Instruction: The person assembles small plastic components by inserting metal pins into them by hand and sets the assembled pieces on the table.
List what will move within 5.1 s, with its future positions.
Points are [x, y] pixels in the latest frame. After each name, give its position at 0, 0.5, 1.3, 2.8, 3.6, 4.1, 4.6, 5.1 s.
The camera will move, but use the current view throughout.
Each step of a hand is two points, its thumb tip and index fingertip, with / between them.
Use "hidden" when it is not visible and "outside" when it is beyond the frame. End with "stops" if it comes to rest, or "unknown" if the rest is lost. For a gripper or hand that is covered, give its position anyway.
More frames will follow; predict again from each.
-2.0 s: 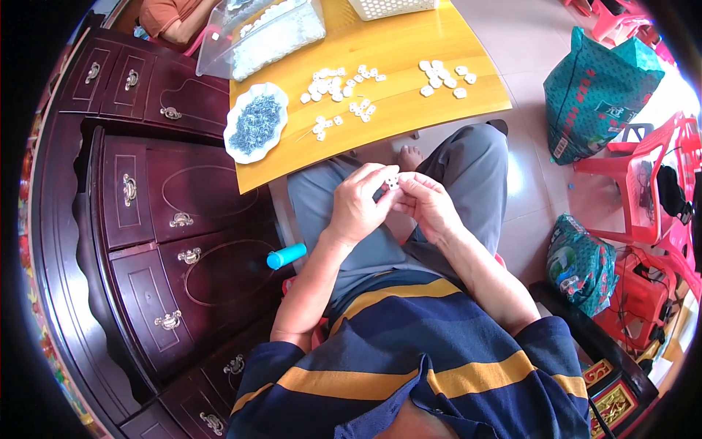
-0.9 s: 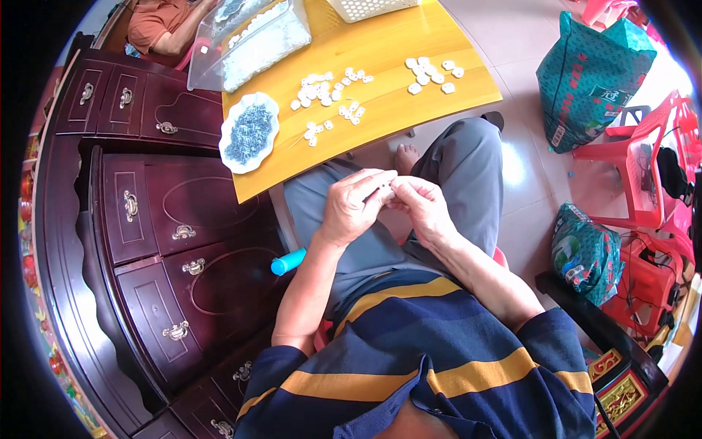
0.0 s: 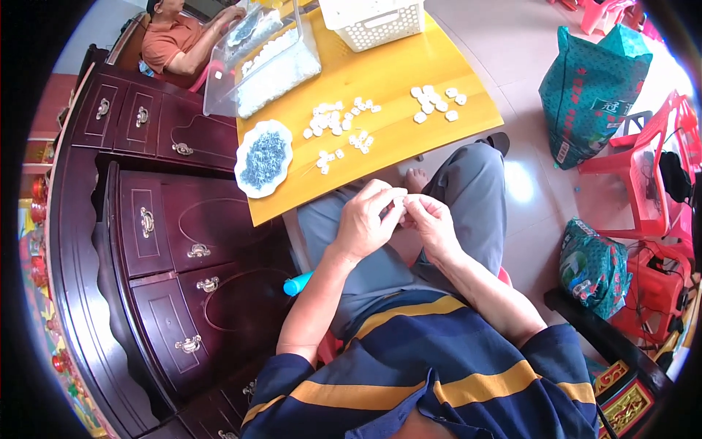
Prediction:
small white plastic component with pins: [401, 201] [405, 169] [410, 123] stops
small white plastic piece with holes: [325, 170] [325, 170] [325, 170] [325, 170] hidden hidden hidden [395, 217]
small metal pin: hidden hidden hidden hidden hidden [352, 210] [381, 220] [384, 219]
left hand: [401, 204]/[402, 193] [405, 137]/[400, 126] [356, 124]/[355, 124] [354, 214]/[352, 213] [312, 221]/[312, 223] [347, 212]/[348, 215] [377, 221]/[376, 222] [378, 220]/[378, 222]
right hand: [409, 197]/[398, 203] [415, 193]/[401, 199] [408, 198]/[395, 205] [365, 194]/[370, 207] [334, 163]/[341, 155] [374, 207]/[374, 202] [393, 224]/[393, 221] [402, 208]/[397, 217]

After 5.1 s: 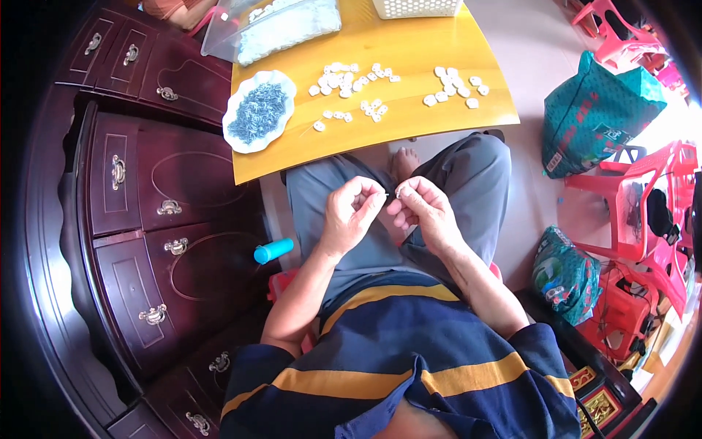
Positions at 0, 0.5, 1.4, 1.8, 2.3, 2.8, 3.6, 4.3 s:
small white plastic piece with holes: [398, 194] [392, 200] [392, 202] [392, 199] [398, 194] [396, 194] [416, 181] [409, 184]
small metal pin: [387, 194] [387, 198] [388, 200] [388, 198] [391, 191] [391, 191] [410, 174] [403, 178]
left hand: [381, 195]/[380, 197] [381, 197]/[379, 199] [381, 201]/[381, 203] [382, 199]/[382, 199] [316, 142]/[319, 129] [323, 131]/[323, 127] [419, 224]/[423, 216] [384, 189]/[384, 175]
right hand: [408, 186]/[400, 195] [398, 195]/[392, 197] [395, 201]/[390, 200] [395, 199]/[391, 198] [402, 191]/[397, 189] [400, 191]/[397, 192] [417, 182]/[413, 181] [412, 182]/[407, 184]

